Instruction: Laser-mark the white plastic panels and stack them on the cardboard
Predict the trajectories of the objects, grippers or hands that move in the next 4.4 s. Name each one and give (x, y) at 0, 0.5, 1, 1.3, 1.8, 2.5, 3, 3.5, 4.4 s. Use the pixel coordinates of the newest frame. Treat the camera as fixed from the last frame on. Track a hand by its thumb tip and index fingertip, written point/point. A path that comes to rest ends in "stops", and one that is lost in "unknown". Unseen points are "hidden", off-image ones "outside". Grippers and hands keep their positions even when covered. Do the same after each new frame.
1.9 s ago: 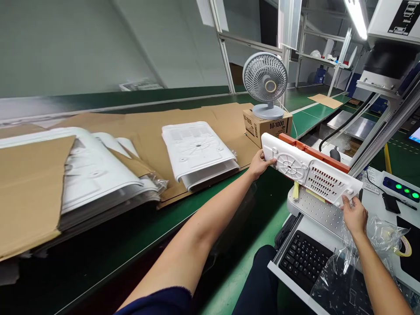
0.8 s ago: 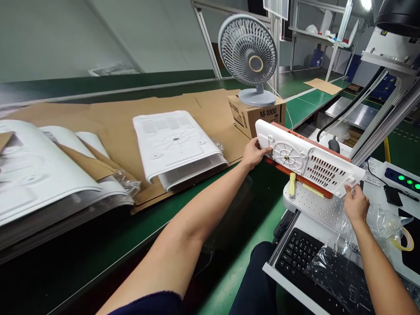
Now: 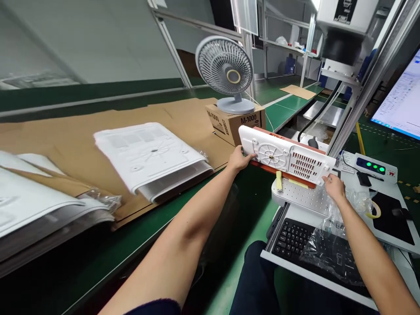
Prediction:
clear plastic bag: (338, 232) outside outside outside outside outside (329, 303) (338, 297) (318, 299)
left hand: (259, 155)/(248, 148) (280, 246)/(282, 237) (350, 286)/(351, 272) (359, 301)/(352, 271) (352, 284)/(353, 270) outside outside outside outside/(297, 297)
right hand: (324, 177)/(326, 177) (400, 303)/(385, 294) outside outside outside outside outside/(327, 272) (338, 284)/(337, 269) (337, 303)/(334, 275)

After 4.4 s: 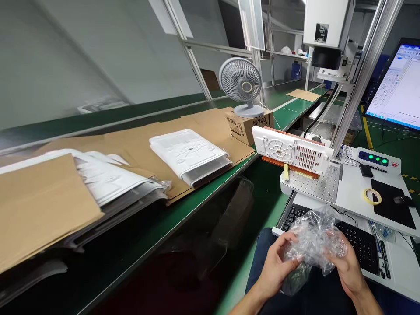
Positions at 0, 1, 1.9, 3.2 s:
clear plastic bag: (312, 245) (306, 253) (317, 241) (321, 170)
left hand: (303, 258)/(296, 244) (292, 250)/(294, 239) (308, 248)/(308, 239) (266, 142)/(256, 135)
right hand: (325, 245)/(327, 234) (315, 286)/(312, 226) (314, 240)/(317, 228) (318, 166)/(330, 161)

